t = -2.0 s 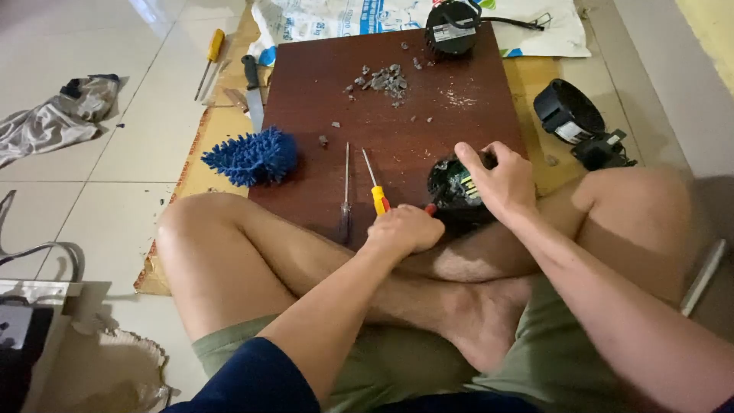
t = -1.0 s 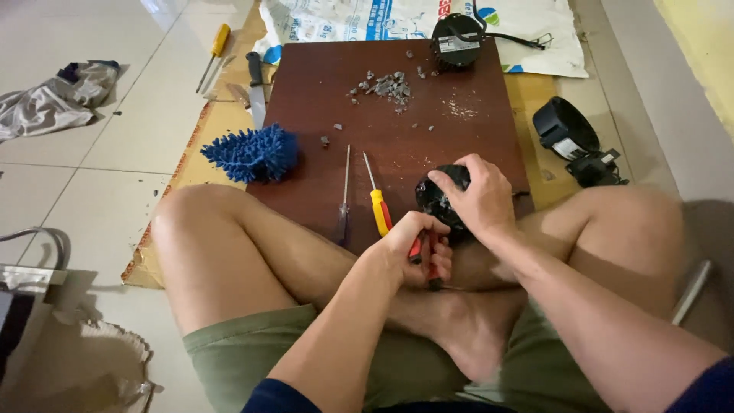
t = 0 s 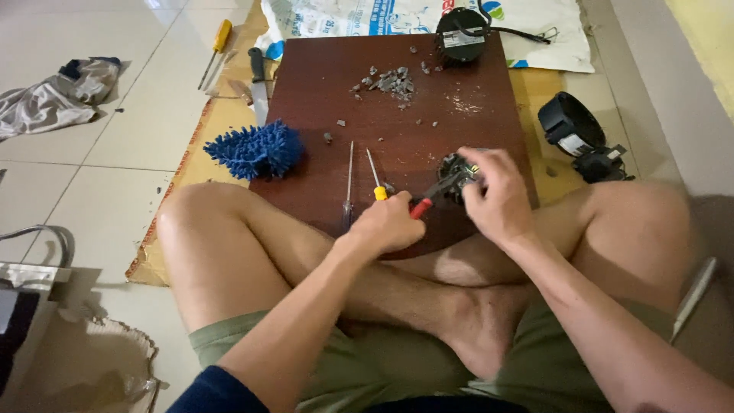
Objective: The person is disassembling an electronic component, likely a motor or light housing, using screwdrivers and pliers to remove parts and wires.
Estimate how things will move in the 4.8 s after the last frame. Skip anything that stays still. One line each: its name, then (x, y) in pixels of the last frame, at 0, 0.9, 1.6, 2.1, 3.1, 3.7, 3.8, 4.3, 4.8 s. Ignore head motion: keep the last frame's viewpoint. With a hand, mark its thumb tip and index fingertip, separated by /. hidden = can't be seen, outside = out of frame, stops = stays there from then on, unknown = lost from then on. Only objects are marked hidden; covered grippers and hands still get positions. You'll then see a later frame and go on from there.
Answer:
red and black pliers: (425, 203) (328, 178) (352, 177) (364, 183) (352, 179) (319, 170) (321, 171) (323, 177) (323, 177)
long screwdriver with dark handle: (349, 193) (349, 193) (349, 193) (349, 193) (349, 193) (349, 193) (349, 193) (344, 160) (336, 163)
left hand: (415, 227)/(412, 209) (346, 189)/(352, 197) (363, 199)/(361, 205) (366, 198)/(357, 200) (364, 188)/(360, 195) (343, 202)/(317, 181) (344, 200)/(317, 181) (352, 205)/(334, 183) (345, 209)/(335, 196)
right hand: (471, 184)/(457, 153) (472, 181)/(472, 186) (485, 172)/(489, 174) (511, 178)/(511, 165) (526, 163)/(532, 156) (582, 137)/(586, 133) (591, 134)/(586, 132) (578, 118)/(572, 115) (511, 151)/(508, 155)

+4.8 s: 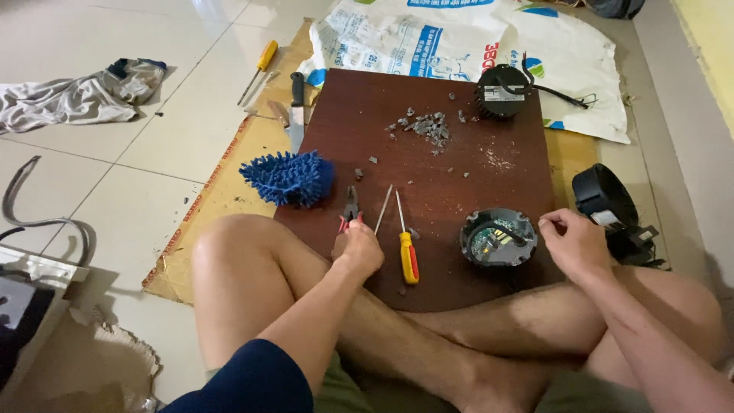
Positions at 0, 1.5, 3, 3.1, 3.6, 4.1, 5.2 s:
long screwdriver with dark handle: (378, 224) (243, 137) (245, 129) (245, 128) (233, 157) (191, 178) (305, 149)
small knife with wooden handle: (282, 116) (282, 116) (269, 102) (268, 100) (240, 130) (234, 169) (296, 130)
left hand: (368, 249)/(359, 233) (240, 161)/(244, 156) (258, 147)/(258, 158) (253, 149)/(255, 159) (235, 184)/(244, 194) (209, 213)/(210, 227) (322, 184)/(315, 190)
right hand: (545, 221)/(540, 222) (543, 225)/(539, 225) (539, 223)/(535, 231) (540, 221)/(537, 226) (541, 223)/(538, 229) (540, 223)/(538, 226) (507, 230)/(530, 229)

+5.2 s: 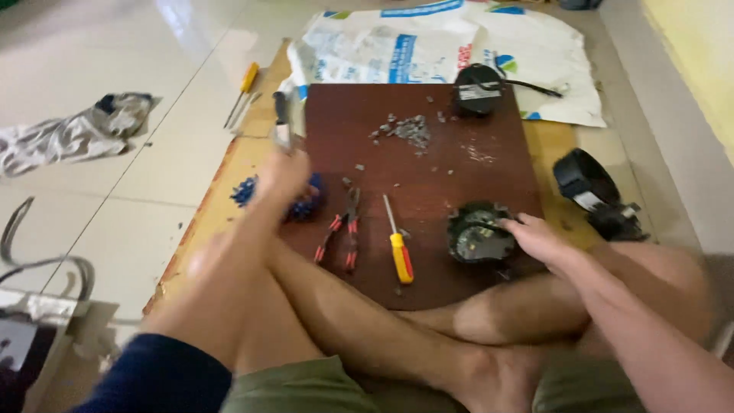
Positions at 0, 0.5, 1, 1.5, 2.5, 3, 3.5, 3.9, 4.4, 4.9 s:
round black motor housing with exposed circuit board: (481, 233) (482, 231) (471, 240) stops
long screwdriver with dark handle: (289, 149) (371, 203) (386, 222) (395, 246) (395, 246) (389, 244) (382, 242) (401, 258) (441, 367) (433, 360)
screwdriver with yellow and red handle: (397, 240) (397, 240) (397, 240) (398, 232) (359, 195) (342, 236) stops
small knife with wooden handle: (283, 135) (361, 197) (373, 203) (373, 207) (373, 207) (374, 207) (351, 198) (354, 203) (352, 214) (352, 214)
left hand: (312, 185)/(306, 192) (360, 226)/(350, 216) (397, 238)/(395, 226) (401, 248)/(394, 238) (367, 213)/(349, 202) (370, 239)/(370, 233) (359, 239)/(359, 239) (372, 238)/(367, 231) (407, 296)/(420, 288) (404, 295)/(421, 285)
right hand: (492, 217)/(516, 216) (475, 213)/(495, 219) (481, 239)/(505, 225) (477, 245)/(497, 227) (479, 238)/(501, 227) (480, 240)/(498, 229) (480, 241)/(491, 228) (475, 241)/(490, 230) (477, 243)/(494, 225) (476, 241)/(496, 225)

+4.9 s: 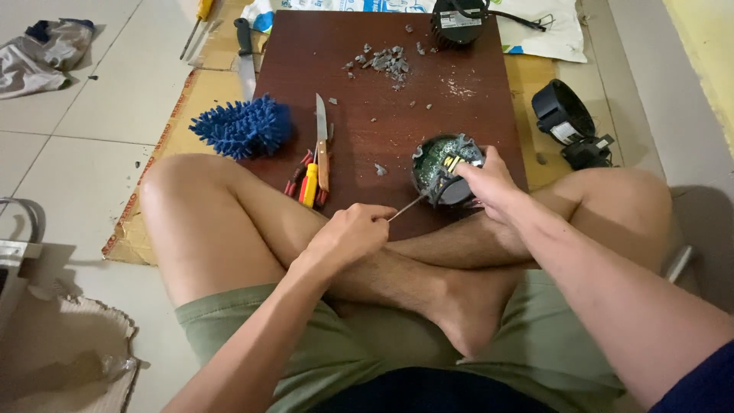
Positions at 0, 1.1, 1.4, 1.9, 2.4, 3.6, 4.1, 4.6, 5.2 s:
long screwdriver with dark handle: (397, 215) (408, 200) (410, 197) (390, 195) (401, 215) (412, 202) (402, 215) stops
left hand: (379, 220)/(397, 213) (407, 204)/(413, 213) (413, 210)/(418, 210) (393, 214)/(399, 202) (395, 230)/(409, 220) (415, 215)/(415, 202) (398, 230)/(411, 217) (395, 229)/(406, 219) (386, 224)/(394, 211)
right hand: (453, 172)/(472, 156) (455, 169)/(470, 148) (450, 173)/(467, 148) (442, 176)/(457, 153) (451, 172)/(463, 157) (457, 167)/(476, 141) (457, 168)/(477, 143) (456, 170)/(473, 143) (449, 177)/(460, 146)

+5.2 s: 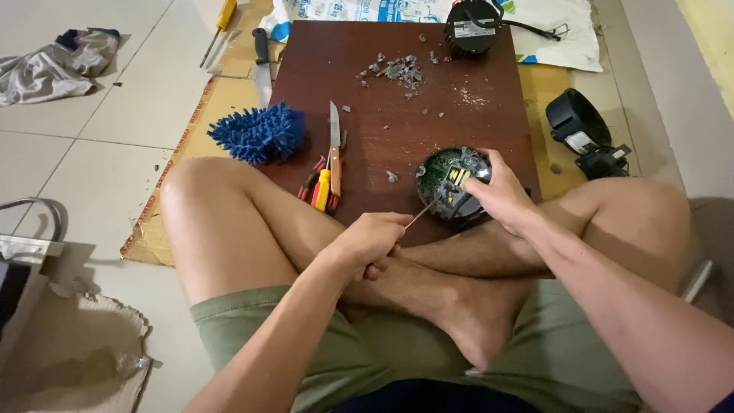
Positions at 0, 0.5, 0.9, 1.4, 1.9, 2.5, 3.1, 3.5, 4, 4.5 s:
long screwdriver with dark handle: (413, 220) (415, 219) (432, 225) (417, 224) (414, 229) (431, 227) (409, 222) (407, 208) (409, 227) (416, 217)
left hand: (397, 232)/(404, 220) (399, 238)/(412, 222) (432, 242)/(442, 227) (407, 240)/(415, 226) (402, 240)/(412, 227) (423, 242)/(424, 230) (398, 233)/(407, 221) (400, 222)/(409, 213) (397, 234)/(412, 230) (401, 226)/(412, 221)
right hand: (460, 187)/(472, 156) (461, 186)/(467, 155) (462, 186)/(475, 161) (461, 189)/(472, 164) (461, 190)/(466, 169) (462, 188)/(471, 164) (464, 184)/(477, 170) (464, 185)/(477, 170) (462, 185)/(477, 170) (461, 184)/(482, 165)

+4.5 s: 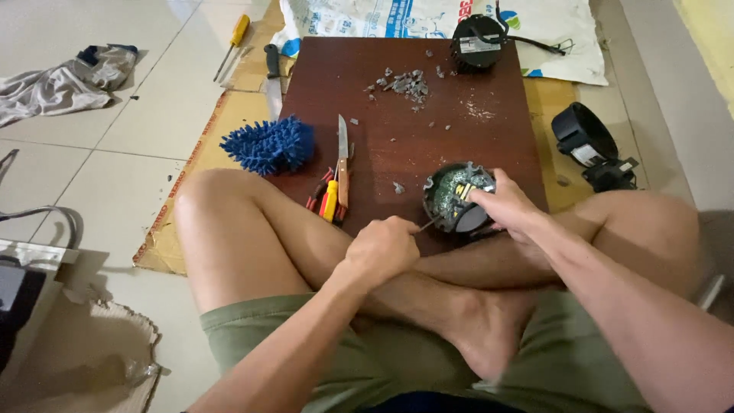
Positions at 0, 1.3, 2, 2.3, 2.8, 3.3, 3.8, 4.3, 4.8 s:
round black motor housing with exposed circuit board: (460, 200) (459, 195) (464, 193) (463, 194) (461, 196) (467, 192) (462, 195) (472, 190) (463, 194)
long screwdriver with dark handle: (422, 228) (424, 236) (441, 227) (452, 236) (435, 222) (461, 228) (451, 228) (441, 227) (432, 227)
left hand: (407, 237)/(418, 232) (408, 252)/(419, 246) (435, 248)/(440, 236) (452, 256)/(453, 241) (421, 238)/(430, 228) (468, 242)/(466, 228) (426, 235)/(425, 237) (458, 244)/(455, 228) (430, 241)/(441, 227)
right hand: (466, 196)/(487, 178) (468, 196)/(485, 183) (467, 197)/(485, 174) (472, 192)/(492, 172) (469, 198)/(487, 178) (472, 190)/(504, 180) (468, 195)/(497, 170) (474, 191)/(510, 181) (459, 190)/(490, 182)

